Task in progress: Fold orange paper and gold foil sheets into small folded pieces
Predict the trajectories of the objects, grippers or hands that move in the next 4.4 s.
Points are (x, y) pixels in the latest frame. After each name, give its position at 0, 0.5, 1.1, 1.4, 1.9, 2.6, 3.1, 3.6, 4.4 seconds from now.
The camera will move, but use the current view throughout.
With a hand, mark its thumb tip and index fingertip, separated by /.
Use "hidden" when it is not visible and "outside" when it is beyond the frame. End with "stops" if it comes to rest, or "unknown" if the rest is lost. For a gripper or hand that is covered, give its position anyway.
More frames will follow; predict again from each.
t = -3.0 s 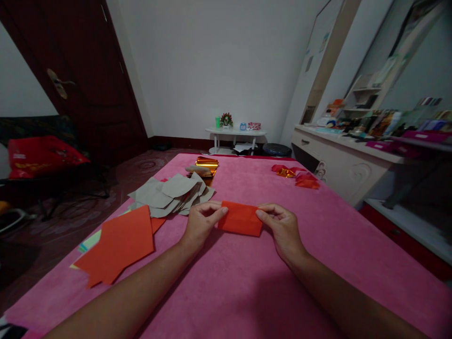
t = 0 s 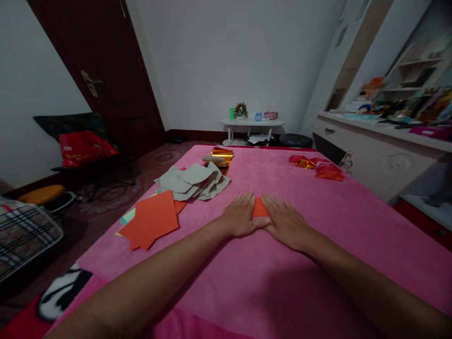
left hand: (271, 223)/(257, 199) (250, 228)/(249, 202) (278, 218)/(264, 196) (250, 228)/(245, 202) (264, 236)/(247, 195) (253, 230)/(240, 194) (244, 208)/(248, 203) (242, 209)/(248, 207) (247, 225)/(251, 225)
right hand: (263, 222)/(263, 200) (233, 207)/(243, 191) (262, 211)/(261, 195) (237, 208)/(240, 191) (273, 213)/(276, 197) (273, 223)/(269, 196) (269, 208)/(261, 204) (271, 210)/(261, 206) (279, 223)/(267, 223)

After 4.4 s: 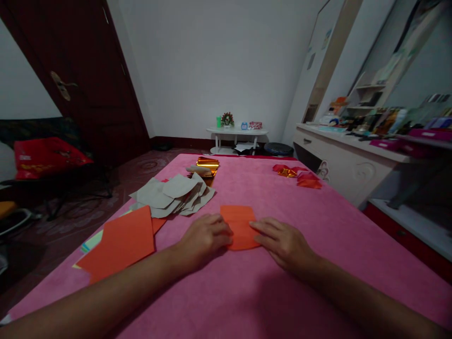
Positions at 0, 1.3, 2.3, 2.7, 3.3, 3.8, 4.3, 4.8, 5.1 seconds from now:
orange paper sheet with creases: (239, 227) (243, 209) (249, 242) (249, 245) (246, 233) (246, 235) (246, 234) (244, 234) (243, 206)
left hand: (231, 241)/(235, 241) (231, 223)/(234, 218) (246, 289)/(252, 238) (233, 274)/(244, 252) (236, 244)/(231, 259) (226, 243)/(223, 250) (225, 245)/(235, 237) (232, 244)/(226, 220) (233, 212)/(225, 193)
right hand: (263, 237)/(252, 237) (262, 212)/(262, 218) (272, 250)/(260, 244) (280, 264)/(261, 256) (269, 248)/(266, 254) (271, 246)/(271, 253) (269, 248)/(270, 249) (258, 238)/(265, 240) (255, 212)/(262, 206)

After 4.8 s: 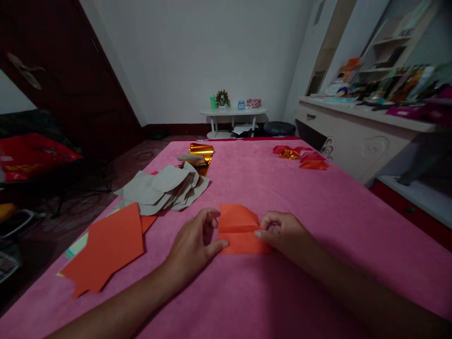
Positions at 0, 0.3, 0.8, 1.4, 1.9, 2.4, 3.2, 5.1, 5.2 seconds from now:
orange paper sheet with creases: (240, 229) (238, 198) (236, 195) (238, 194) (241, 197) (239, 197) (240, 198) (237, 208) (237, 208)
left hand: (228, 240)/(220, 214) (226, 207)/(217, 184) (225, 210)/(225, 200) (225, 210)/(227, 211) (226, 211)/(228, 215) (226, 211)/(227, 216) (228, 212)/(227, 222) (243, 233)/(251, 229) (245, 233)/(252, 230)
right hand: (257, 232)/(265, 234) (252, 205)/(260, 196) (251, 215)/(255, 204) (257, 209)/(258, 214) (259, 209)/(266, 212) (263, 205)/(266, 209) (265, 203)/(268, 208) (256, 212)/(256, 212) (256, 215)/(256, 211)

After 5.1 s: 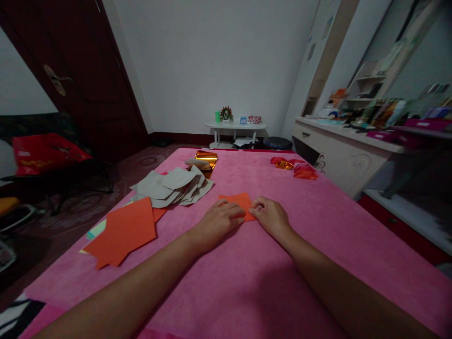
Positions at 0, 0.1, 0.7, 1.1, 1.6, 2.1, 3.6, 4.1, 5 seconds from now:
left hand: (242, 225)/(249, 222) (244, 224)/(250, 223) (241, 226)/(252, 221) (242, 226)/(252, 220) (242, 226)/(248, 225) (225, 229)/(238, 222) (238, 254)/(230, 220) (245, 256)/(234, 215) (238, 219)/(236, 202)
right hand: (254, 210)/(254, 210) (254, 213)/(253, 210) (254, 212)/(255, 211) (255, 209)/(255, 211) (247, 214)/(238, 199) (243, 234)/(252, 206) (244, 242)/(247, 211) (251, 238)/(253, 212) (247, 207)/(250, 207)

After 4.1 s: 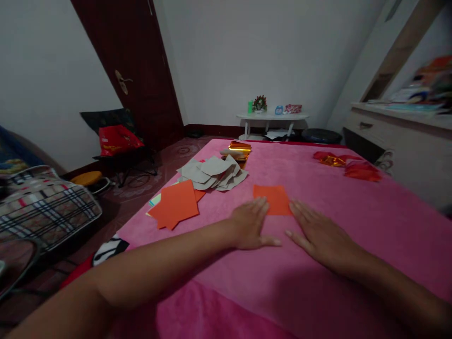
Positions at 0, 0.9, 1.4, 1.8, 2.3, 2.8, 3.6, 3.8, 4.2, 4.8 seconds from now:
orange paper sheet with creases: (273, 201) (282, 197) (287, 199) (279, 197) (281, 196) (280, 192) (280, 187) stops
left hand: (284, 250)/(271, 208) (279, 212)/(276, 196) (280, 186)/(270, 175) (267, 185)/(266, 177) (275, 191)/(274, 184) (280, 197)/(276, 183) (269, 185)/(270, 188) (268, 186)/(269, 190) (270, 187)/(266, 179) (269, 188)/(267, 181)
right hand: (289, 234)/(292, 209) (289, 202)/(291, 203) (305, 178)/(307, 161) (293, 189)/(291, 181) (292, 190)/(290, 182) (289, 196)/(288, 180) (296, 188)/(298, 187) (297, 187)/(303, 186) (298, 187)/(310, 188) (300, 186)/(303, 181)

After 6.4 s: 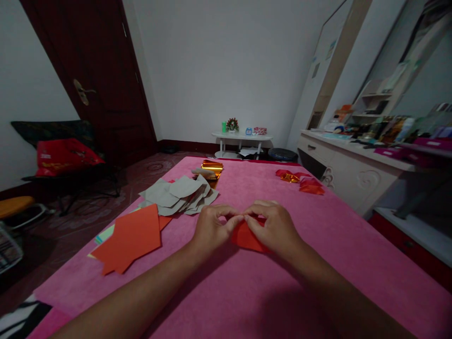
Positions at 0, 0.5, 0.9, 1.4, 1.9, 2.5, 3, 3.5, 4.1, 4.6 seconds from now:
orange paper sheet with creases: (246, 234) (244, 222) (240, 219) (245, 233) (249, 219) (248, 225) (242, 221) (239, 210) (247, 197) (235, 205)
left hand: (242, 216)/(244, 221) (231, 205)/(229, 210) (226, 202)/(224, 207) (240, 219)/(241, 222) (223, 205)/(227, 210) (237, 211)/(237, 216) (228, 206)/(228, 211) (226, 201)/(226, 205) (213, 187)/(224, 201) (216, 188)/(232, 205)

